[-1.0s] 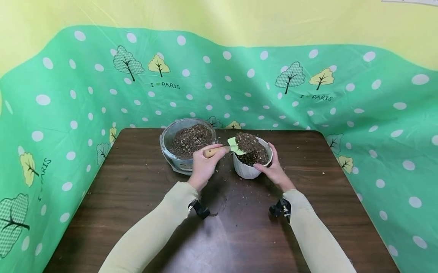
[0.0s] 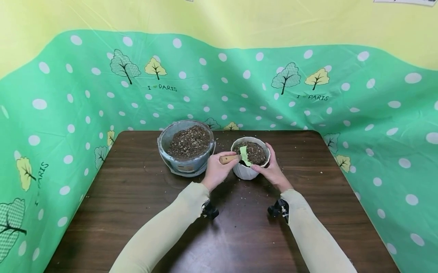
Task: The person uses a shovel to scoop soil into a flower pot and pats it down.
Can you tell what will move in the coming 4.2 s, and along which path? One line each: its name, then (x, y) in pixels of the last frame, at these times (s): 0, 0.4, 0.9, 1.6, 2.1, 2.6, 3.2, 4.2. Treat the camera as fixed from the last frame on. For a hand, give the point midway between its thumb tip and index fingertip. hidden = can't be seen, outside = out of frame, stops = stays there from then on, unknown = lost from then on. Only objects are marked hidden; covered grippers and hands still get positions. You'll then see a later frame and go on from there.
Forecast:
small green shovel with wooden handle: (243, 155) (246, 155) (237, 149) (227, 148) (235, 151) (239, 157) (182, 136) (165, 140)
left hand: (245, 157) (247, 156) (240, 149) (230, 150) (239, 153) (241, 161) (186, 136) (170, 141)

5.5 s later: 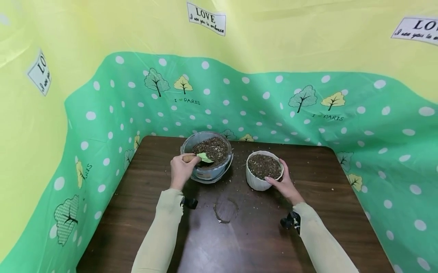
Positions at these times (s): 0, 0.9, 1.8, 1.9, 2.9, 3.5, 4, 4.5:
small green shovel with wooden handle: (201, 157) (202, 155) (201, 150) (201, 150) (225, 151) (247, 160) stops
left hand: (203, 157) (205, 157) (201, 154) (201, 154) (225, 154) (248, 163) (252, 166) (252, 165)

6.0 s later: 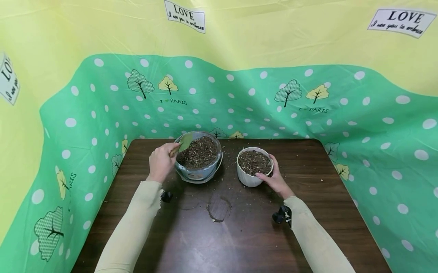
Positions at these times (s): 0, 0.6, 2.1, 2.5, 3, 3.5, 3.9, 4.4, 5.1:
small green shovel with wooden handle: (180, 146) (190, 153) (189, 152) (189, 149) (199, 145) (219, 149) (231, 155) (237, 160) (247, 163)
left hand: (183, 147) (192, 155) (189, 154) (188, 152) (198, 149) (217, 151) (229, 156) (238, 161) (248, 166)

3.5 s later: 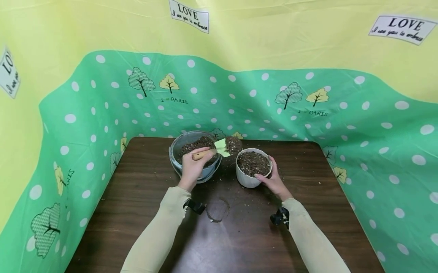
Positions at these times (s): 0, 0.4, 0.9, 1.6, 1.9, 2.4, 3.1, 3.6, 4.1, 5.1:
small green shovel with wooden handle: (219, 149) (231, 155) (237, 160) (246, 164) (245, 162) (243, 159) (234, 156) (214, 147) (187, 143) (179, 144)
left hand: (217, 150) (229, 156) (238, 162) (247, 166) (246, 166) (247, 162) (238, 160) (219, 150) (191, 145) (184, 148)

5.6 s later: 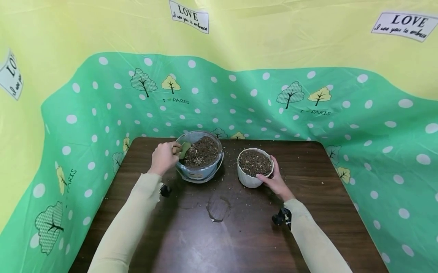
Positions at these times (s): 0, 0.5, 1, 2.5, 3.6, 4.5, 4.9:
small green shovel with wooden handle: (181, 151) (188, 156) (192, 155) (191, 149) (227, 149) (240, 160) (240, 160)
left hand: (186, 150) (191, 154) (196, 155) (191, 151) (226, 151) (241, 163) (242, 163)

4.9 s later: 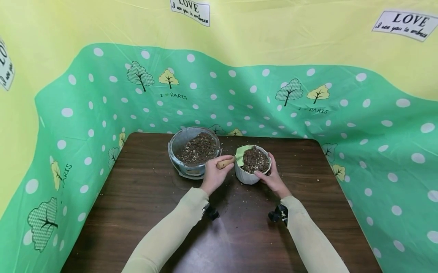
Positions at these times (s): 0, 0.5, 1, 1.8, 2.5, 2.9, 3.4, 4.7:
small green shovel with wooden handle: (238, 157) (237, 157) (229, 146) (182, 143) (190, 151) (189, 149) (184, 144) (239, 153)
left hand: (240, 160) (241, 160) (233, 149) (188, 142) (192, 150) (191, 148) (182, 145) (238, 154)

